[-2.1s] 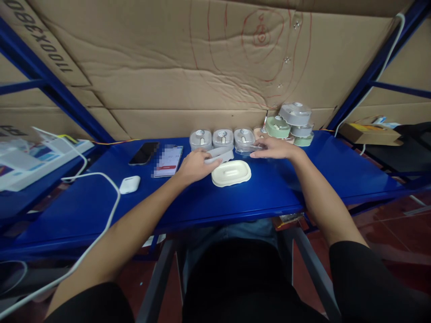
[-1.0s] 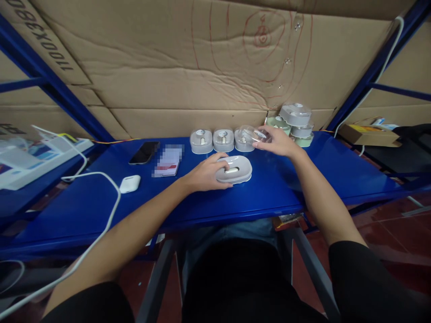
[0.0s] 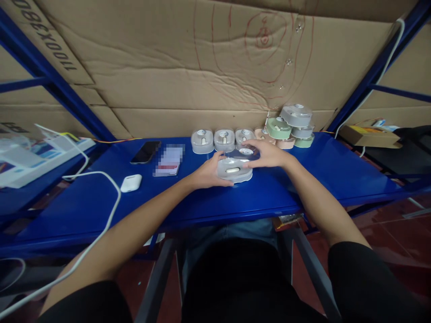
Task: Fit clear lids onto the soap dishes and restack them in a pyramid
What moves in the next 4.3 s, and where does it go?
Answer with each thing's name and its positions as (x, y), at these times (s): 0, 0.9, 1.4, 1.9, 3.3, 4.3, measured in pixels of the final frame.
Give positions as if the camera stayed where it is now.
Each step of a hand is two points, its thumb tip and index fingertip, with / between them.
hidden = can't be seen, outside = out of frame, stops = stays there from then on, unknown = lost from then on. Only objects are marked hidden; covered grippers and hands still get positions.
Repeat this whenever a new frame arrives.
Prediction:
clear lid: (242, 153) (232, 165) (231, 165) (232, 166) (232, 164) (230, 162)
grey soap dish: (244, 139) (244, 139) (244, 139) (244, 139) (244, 139) (250, 152)
clear lid: (244, 135) (244, 135) (244, 135) (244, 135) (244, 135) (250, 146)
right hand: (242, 168)/(238, 147) (234, 182)/(224, 156) (233, 183)/(224, 156) (236, 184)/(224, 156) (240, 168)/(236, 151) (246, 146)/(249, 142)

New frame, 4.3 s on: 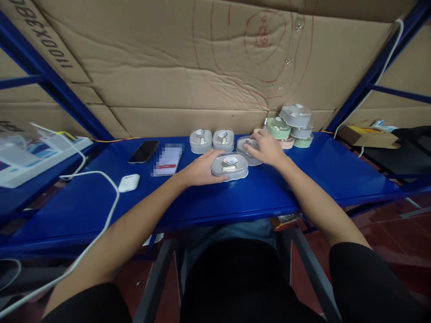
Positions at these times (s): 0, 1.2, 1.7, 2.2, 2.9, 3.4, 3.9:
grey soap dish: (230, 168) (222, 161) (228, 161) (244, 156) (248, 152) (243, 141) (243, 138)
clear lid: (229, 162) (221, 156) (228, 156) (245, 151) (248, 149) (243, 137) (243, 134)
cream soap dish base: (233, 178) (226, 171) (226, 170) (242, 165) (248, 164) hidden hidden
grey soap dish: (249, 152) (265, 169) (246, 186) (246, 186) (245, 183) (245, 182) (237, 171)
clear lid: (249, 146) (265, 164) (246, 179) (246, 179) (245, 177) (245, 177) (237, 164)
cream soap dish base: hidden (264, 179) (246, 199) (246, 199) (246, 196) (246, 196) (240, 181)
left hand: (228, 179)/(228, 155) (223, 173)/(215, 153) (226, 172)/(224, 148) (235, 176)/(235, 160) (235, 194)/(242, 170) (236, 195)/(242, 169) (232, 185)/(231, 153)
right hand: (245, 146)/(249, 142) (258, 167)/(255, 154) (236, 163)/(236, 155) (239, 158)/(244, 146) (245, 145)/(258, 157) (238, 152)/(242, 159) (237, 172)/(233, 159)

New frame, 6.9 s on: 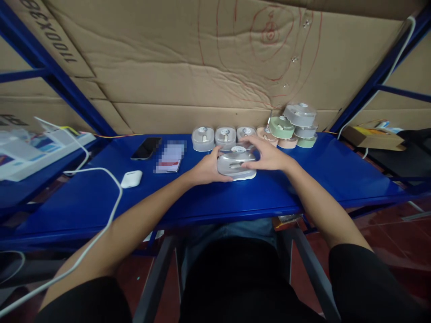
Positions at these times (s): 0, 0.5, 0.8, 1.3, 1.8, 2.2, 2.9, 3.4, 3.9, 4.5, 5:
grey soap dish: (236, 167) (236, 167) (236, 167) (236, 167) (237, 167) (236, 167) (235, 170) (231, 168) (229, 165) (264, 120) (256, 128)
clear lid: (239, 153) (236, 162) (235, 161) (236, 161) (237, 161) (236, 162) (235, 165) (231, 162) (229, 160) (265, 115) (256, 122)
cream soap dish base: (240, 177) (240, 177) (240, 177) (240, 177) (240, 177) (240, 177) (238, 182) (233, 179) (247, 153) (260, 128) hidden
left hand: (235, 182)/(228, 146) (233, 183)/(230, 149) (233, 183)/(230, 147) (234, 183)/(230, 145) (234, 180)/(229, 143) (232, 183)/(230, 147) (231, 186)/(232, 155) (228, 182)/(232, 152) (227, 175)/(227, 151) (223, 159)/(221, 141) (224, 161)/(224, 147)
right hand: (241, 167)/(236, 144) (238, 178)/(230, 153) (238, 178)/(229, 153) (239, 178)/(229, 153) (242, 181)/(231, 154) (240, 180)/(229, 154) (239, 183)/(228, 155) (238, 184)/(227, 151) (237, 180)/(226, 151) (257, 131)/(272, 109) (246, 127)/(260, 120)

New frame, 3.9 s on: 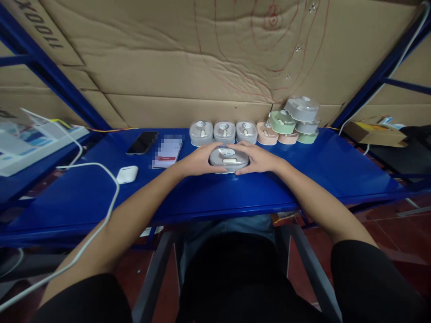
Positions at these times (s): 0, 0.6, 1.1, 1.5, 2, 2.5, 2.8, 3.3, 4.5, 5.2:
grey soap dish: (228, 161) (265, 113) (255, 122) (258, 120) (262, 120) stops
clear lid: (228, 155) (266, 108) (256, 115) (258, 115) (262, 114) stops
cream soap dish base: (246, 150) (260, 122) hidden hidden hidden hidden hidden hidden hidden hidden
grey soap dish: (224, 134) (224, 134) (224, 134) (224, 134) (224, 134) (227, 153) (229, 155) (232, 162) (218, 145) (225, 149)
clear lid: (224, 128) (224, 128) (224, 128) (224, 128) (224, 128) (226, 147) (229, 150) (232, 157) (250, 138) (253, 128)
cream soap dish base: hidden hidden hidden hidden hidden (227, 167) (231, 169) (238, 174) (234, 168) (234, 168)
left hand: (226, 171)/(226, 146) (222, 154)/(219, 135) (223, 157)/(223, 142) (224, 159)/(225, 146) (224, 158)/(224, 149) (226, 162)/(219, 137) (236, 171)/(225, 142) (231, 179)/(230, 142) (219, 153)/(214, 147) (223, 155)/(222, 148)
right hand: (236, 176)/(225, 146) (257, 125)/(273, 102) (245, 122)/(260, 115) (246, 118)/(264, 117) (223, 138)/(228, 121) (227, 140)/(225, 139) (235, 149)/(226, 145) (230, 171)/(227, 149) (245, 140)/(255, 146) (251, 129)/(257, 140)

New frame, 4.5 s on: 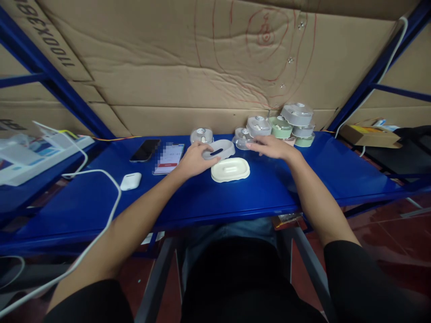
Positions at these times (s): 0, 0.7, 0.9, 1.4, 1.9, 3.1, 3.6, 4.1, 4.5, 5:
grey soap dish: (218, 151) (224, 154) (232, 165) (232, 166) (230, 165) (270, 114) (272, 114) (276, 115) stops
clear lid: (248, 144) (251, 134) (253, 128) (238, 148) (229, 160) (271, 108) (272, 109) (276, 109) stops
grey soap dish: (201, 138) (201, 138) (201, 138) (201, 138) (201, 138) (203, 141) (204, 142) (206, 148) (213, 152) (229, 166)
clear lid: (201, 134) (201, 134) (201, 134) (201, 134) (201, 134) (202, 135) (203, 135) (206, 143) (213, 147) (229, 161)
left hand: (219, 158)/(214, 152) (223, 161)/(222, 153) (230, 175)/(231, 161) (230, 182)/(225, 143) (228, 180)/(224, 146) (211, 156)/(207, 140) (213, 158)/(208, 142) (216, 157)/(203, 139) (213, 164)/(207, 141) (227, 181)/(225, 147)
right hand: (244, 145)/(253, 151) (249, 134)/(255, 145) (251, 131)/(253, 137) (239, 160)/(238, 142) (233, 178)/(227, 152) (262, 115)/(279, 109) (265, 111)/(280, 111) (237, 136)/(242, 132) (227, 155)/(229, 150) (231, 180)/(222, 150)

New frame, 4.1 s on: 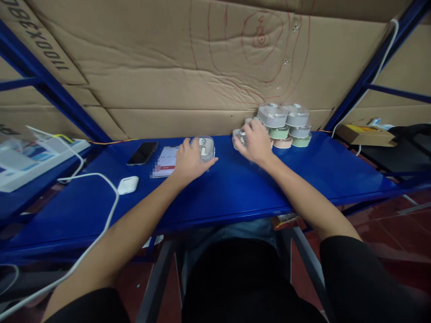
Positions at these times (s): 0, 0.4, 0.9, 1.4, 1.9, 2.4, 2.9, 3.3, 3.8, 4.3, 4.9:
grey soap dish: (204, 150) (211, 154) (227, 168) (229, 165) (213, 145) (209, 149) (223, 154) (230, 168) stops
clear lid: (203, 144) (211, 149) (227, 163) (251, 130) (246, 134) (241, 146) (247, 138) (246, 133) (248, 136) (236, 146) (232, 156)
left hand: (214, 158)/(200, 141) (211, 166)/(205, 143) (225, 182)/(223, 149) (227, 176)/(229, 166) (213, 152)/(211, 152) (211, 153)/(205, 154) (220, 161)/(219, 160) (228, 178)/(226, 171) (224, 182)/(225, 170) (224, 179)/(223, 149) (225, 181)/(219, 145)
right hand: (234, 137)/(240, 133) (225, 156)/(226, 151) (229, 181)/(220, 152) (244, 139)/(250, 120) (242, 141)/(246, 126) (239, 151)/(243, 151) (243, 139)/(244, 139) (244, 137)/(245, 133) (242, 140)/(244, 136) (234, 156)/(234, 143) (235, 171)/(228, 149)

